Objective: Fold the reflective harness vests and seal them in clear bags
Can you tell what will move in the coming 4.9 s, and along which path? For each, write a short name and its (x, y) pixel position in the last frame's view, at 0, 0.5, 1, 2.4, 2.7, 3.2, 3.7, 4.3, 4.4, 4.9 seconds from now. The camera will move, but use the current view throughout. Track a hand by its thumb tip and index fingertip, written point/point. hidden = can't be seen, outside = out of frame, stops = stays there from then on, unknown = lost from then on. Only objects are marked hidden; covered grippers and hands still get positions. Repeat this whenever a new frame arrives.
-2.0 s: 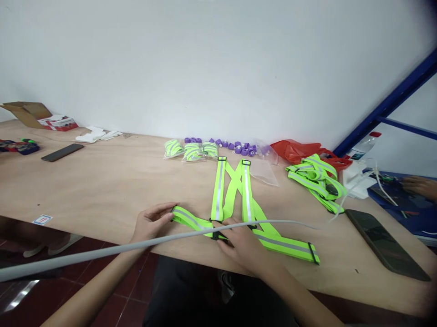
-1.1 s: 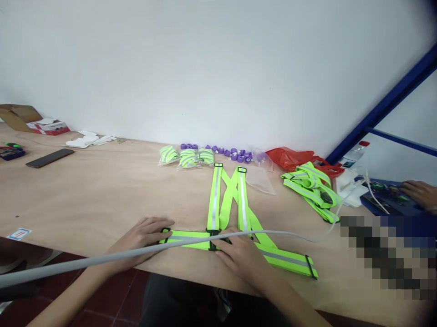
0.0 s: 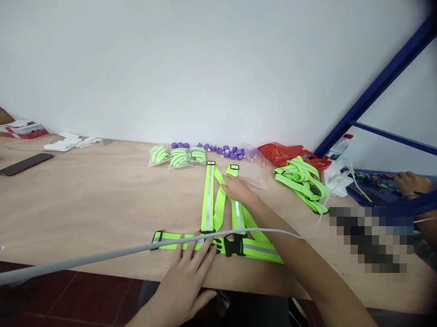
left hand: (212, 288)/(218, 247) (207, 287)/(220, 248) (212, 288)/(219, 250) (233, 285)/(237, 250) (233, 287)/(238, 250) (222, 280)/(235, 256) (207, 260)/(219, 243) (202, 247)/(208, 236) (202, 247)/(207, 234) (202, 247)/(207, 225)
right hand: (223, 184)/(222, 178) (223, 179)/(224, 175) (232, 200)/(227, 190) (299, 262)/(288, 248) (286, 264)/(281, 241) (264, 259)/(255, 245) (241, 248)/(236, 230) (242, 248)/(238, 233) (242, 248)/(239, 231) (242, 246)/(240, 228)

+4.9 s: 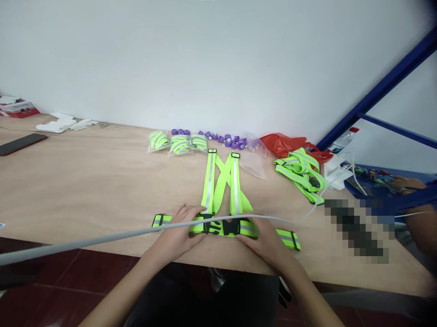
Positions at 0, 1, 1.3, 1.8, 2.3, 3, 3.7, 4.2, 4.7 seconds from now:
left hand: (201, 231)/(207, 211) (203, 229)/(206, 208) (205, 231)/(207, 210) (208, 234)/(211, 210) (206, 235)/(211, 209) (161, 232)/(170, 216) (161, 234)/(172, 216) (162, 239)/(174, 214) (157, 238)/(167, 219)
right hand: (240, 231)/(239, 215) (239, 233)/(240, 219) (239, 235)/(239, 220) (233, 236)/(234, 222) (233, 237)/(233, 221) (289, 247)/(282, 232) (290, 247)/(284, 233) (285, 251)/(270, 227) (285, 251)/(271, 236)

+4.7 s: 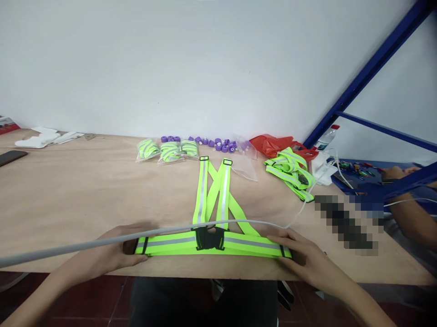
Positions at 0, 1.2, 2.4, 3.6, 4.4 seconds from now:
left hand: (146, 252)/(157, 231) (146, 254)/(158, 233) (148, 253)/(160, 225) (204, 254)/(213, 230) (203, 260)/(215, 239)
right hand: (278, 253)/(264, 238) (282, 257)/(267, 246) (285, 256)/(272, 249) (220, 256)/(209, 237) (226, 221)/(220, 212)

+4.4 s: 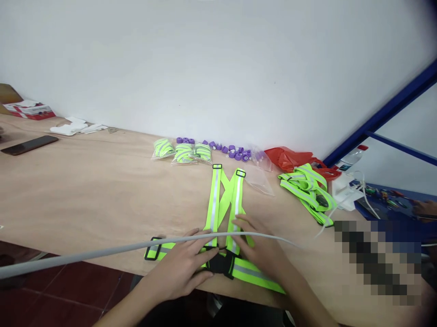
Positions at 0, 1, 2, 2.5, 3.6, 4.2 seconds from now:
left hand: (208, 272)/(222, 252) (206, 268)/(221, 246) (199, 252)/(214, 230) (214, 164)/(215, 159) (227, 206)/(232, 203) (225, 285)/(248, 278)
right hand: (234, 233)/(229, 222) (231, 181)/(231, 177) (217, 172)/(217, 170) stops

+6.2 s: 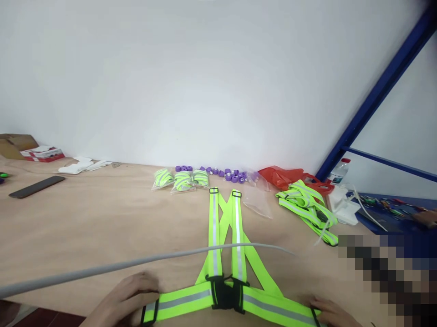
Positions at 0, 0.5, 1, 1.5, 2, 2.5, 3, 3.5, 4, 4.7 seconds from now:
neon reflective harness vest: (227, 263) (224, 260) (224, 259) (224, 258) (225, 258) (222, 257) stops
left hand: outside/(161, 296) (145, 300)/(159, 279) (156, 281)/(149, 282) (158, 274)/(157, 262) (151, 310)/(152, 280) outside/(175, 294) outside/(201, 273) (179, 298)/(175, 257) (169, 308)/(165, 266) (140, 296)/(145, 291)

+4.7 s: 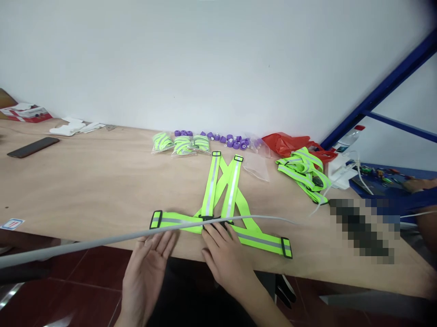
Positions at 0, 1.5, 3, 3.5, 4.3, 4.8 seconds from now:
neon reflective harness vest: (218, 209) (225, 209) (228, 204) stops
left hand: (151, 234)/(155, 231) (222, 233)/(231, 226) (228, 248)/(252, 241) (225, 244)/(249, 245) stops
right hand: (203, 248)/(198, 231) (227, 258)/(216, 251) (248, 242)/(242, 240) (280, 249)/(290, 248) (289, 248)/(290, 238) (283, 240)/(284, 237)

